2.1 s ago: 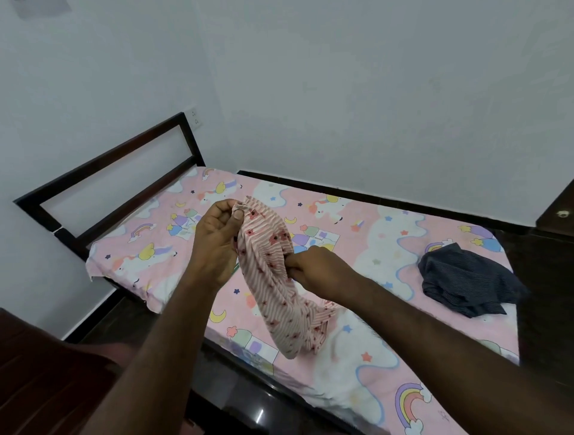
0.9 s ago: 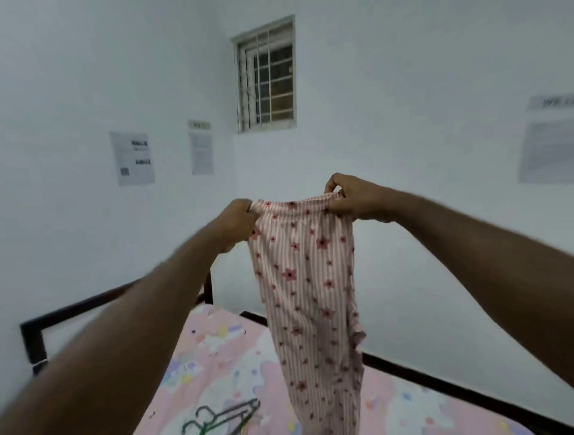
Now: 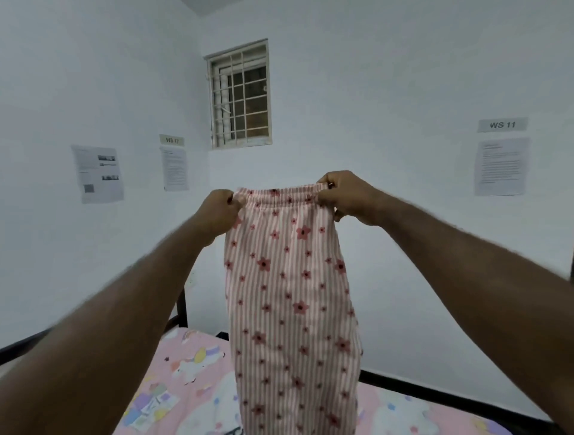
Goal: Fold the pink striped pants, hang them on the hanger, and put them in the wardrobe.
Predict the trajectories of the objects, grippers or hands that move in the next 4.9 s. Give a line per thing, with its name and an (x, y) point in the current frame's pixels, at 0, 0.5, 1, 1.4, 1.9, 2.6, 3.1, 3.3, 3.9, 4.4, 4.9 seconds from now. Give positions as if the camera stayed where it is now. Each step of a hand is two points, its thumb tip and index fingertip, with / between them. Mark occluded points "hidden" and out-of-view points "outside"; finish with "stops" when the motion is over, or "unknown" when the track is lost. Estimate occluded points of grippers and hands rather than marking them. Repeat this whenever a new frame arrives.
pink striped floral pants: (292, 318) (292, 329) (287, 341) (304, 346) (315, 348) (267, 356) (299, 340) (309, 331) (286, 275) (327, 413) outside
left hand: (243, 197)/(238, 212) (254, 187)/(257, 190) (278, 203)/(283, 206) (223, 215)/(228, 214) (230, 206)/(235, 210) (242, 215)/(238, 219) (250, 218)/(248, 227) (266, 222)/(263, 228) (260, 192)/(258, 199) outside outside
right hand: (320, 202)/(316, 199) (324, 232)/(328, 230) (335, 356)/(330, 393) (367, 329)/(372, 333) (388, 325)/(385, 328) (305, 243)/(309, 240) (310, 230)/(312, 228) (324, 231)/(323, 230) (306, 197)/(305, 198) (400, 434)/(393, 425) outside

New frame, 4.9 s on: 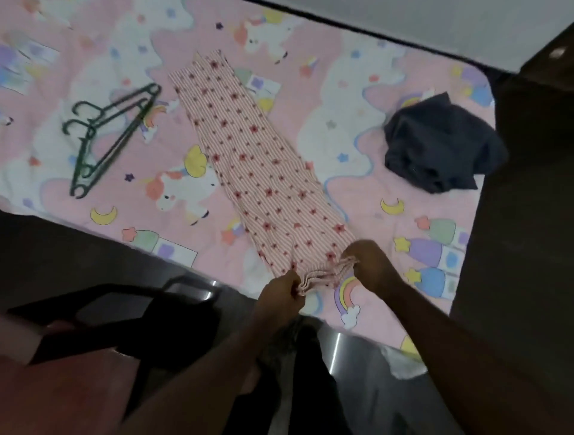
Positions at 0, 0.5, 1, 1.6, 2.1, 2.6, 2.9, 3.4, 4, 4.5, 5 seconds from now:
pink striped floral pants: (262, 175) (279, 171) (289, 171) (295, 176) (290, 170) (299, 174) (293, 171) (306, 174) (314, 204) (314, 201) (321, 201)
left hand: (300, 298)/(296, 291) (329, 296)/(329, 286) (349, 295)/(352, 285) (311, 251)/(305, 263) (275, 225)/(275, 227) (236, 145)/(230, 151) (219, 112)/(215, 116) (283, 182)/(291, 178) (302, 243)/(297, 249) (302, 226)/(309, 246) (308, 232)/(310, 226)
right hand: (362, 266)/(345, 260) (370, 273)/(364, 265) (389, 255)/(396, 249) (341, 257)/(345, 255) (330, 243)/(334, 236) (281, 201)/(296, 189) (281, 201)/(297, 186) (338, 157)/(314, 165) (339, 224)/(339, 220) (342, 216)/(339, 206) (360, 213)/(362, 209)

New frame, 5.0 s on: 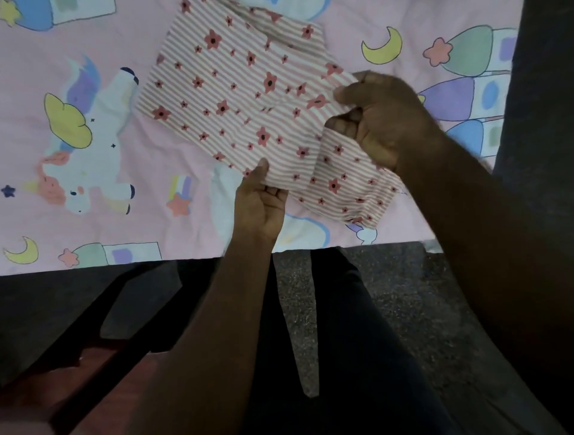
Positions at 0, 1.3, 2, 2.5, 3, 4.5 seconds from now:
pink striped floral pants: (265, 108) (289, 124) (295, 119) (282, 115) (231, 144) (220, 152)
left hand: (270, 163)/(270, 151) (359, 221)/(365, 230) (191, 75)/(167, 69) (165, 63)/(163, 77) (138, 191)/(150, 204) (180, 230)/(183, 234)
right hand: (334, 99)/(334, 90) (406, 138)/(418, 140) (373, 178)/(399, 173) (362, 161)/(385, 135) (312, 114)/(332, 97) (137, 137)/(137, 129)

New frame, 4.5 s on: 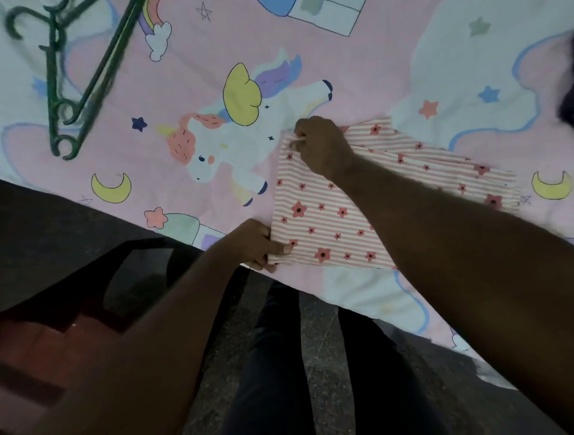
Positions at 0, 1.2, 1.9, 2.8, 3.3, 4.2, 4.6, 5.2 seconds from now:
pink striped floral pants: (377, 197) (495, 208) (468, 180) (453, 190) (452, 194) (372, 176) stops
green plastic hanger: (81, 58) (81, 58) (81, 58) (81, 58) (81, 58) (81, 58) (95, 36) (150, 96)
left hand: (293, 248)/(283, 251) (296, 188)/(285, 206) (299, 206)/(286, 213) (394, 182)/(391, 157) (380, 207)/(368, 173) (173, 150)/(160, 128) (86, 106)/(77, 93) (184, 149)/(181, 161)
right hand: (299, 142)/(301, 134) (525, 209)/(521, 205) (521, 219)/(510, 223) (398, 168)/(400, 144) (459, 208)/(481, 180) (284, 222)/(297, 155) unknown

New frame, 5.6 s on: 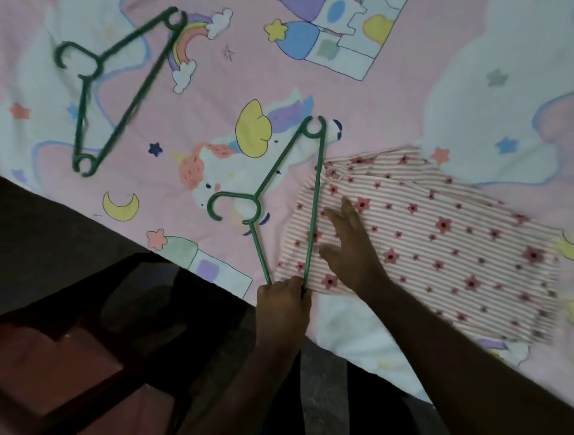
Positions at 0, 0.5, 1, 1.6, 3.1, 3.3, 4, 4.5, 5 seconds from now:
pink striped floral pants: (422, 247) (422, 247) (422, 247) (413, 240) (443, 241) (444, 243) (466, 237) (484, 237) (473, 243)
green plastic hanger: (283, 211) (285, 211) (289, 216) (297, 215) (318, 211) (320, 205) (374, 210) (389, 219) (390, 235)
left hand: (306, 292)/(302, 297) (306, 288)/(298, 292) (296, 272)/(283, 253) (314, 213)/(301, 208) (320, 209)/(313, 209) (298, 220)/(287, 226) (352, 229)/(347, 231) (370, 247)/(371, 241) (377, 271)/(373, 256)
right hand: (320, 248)/(328, 210) (329, 191)/(318, 158) (318, 209)/(316, 201) (317, 222)/(326, 221) (368, 196)/(361, 200) (369, 193)/(362, 190) (533, 216)/(509, 213) (550, 252)/(546, 252) (551, 280)/(550, 275)

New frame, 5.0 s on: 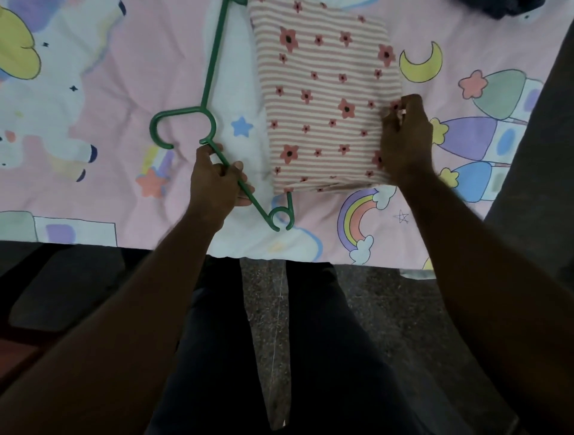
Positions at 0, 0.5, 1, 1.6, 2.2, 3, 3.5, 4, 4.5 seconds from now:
pink striped floral pants: (330, 100) (329, 101) (327, 101) (334, 99) (338, 103) (332, 106) (336, 103) (333, 101) (317, 115)
green plastic hanger: (240, 121) (243, 121) (243, 121) (243, 121) (243, 121) (243, 121) (243, 121) (245, 120) (224, 79)
left hand: (235, 165)/(226, 151) (250, 129)/(222, 122) (331, 147)/(301, 108) (329, 131)/(307, 101) (323, 178)/(308, 160) (301, 164)/(276, 155) (298, 165)/(277, 157) (245, 157)/(226, 170) (201, 175)/(212, 156)
right hand: (395, 111)/(397, 106) (383, 116)/(395, 109) (381, 111)/(396, 108) (412, 56)/(414, 60) (361, 131)/(379, 91) (278, 90)/(284, 43) (307, 171)/(308, 133) (276, 132)/(269, 85) (280, 125)/(252, 61)

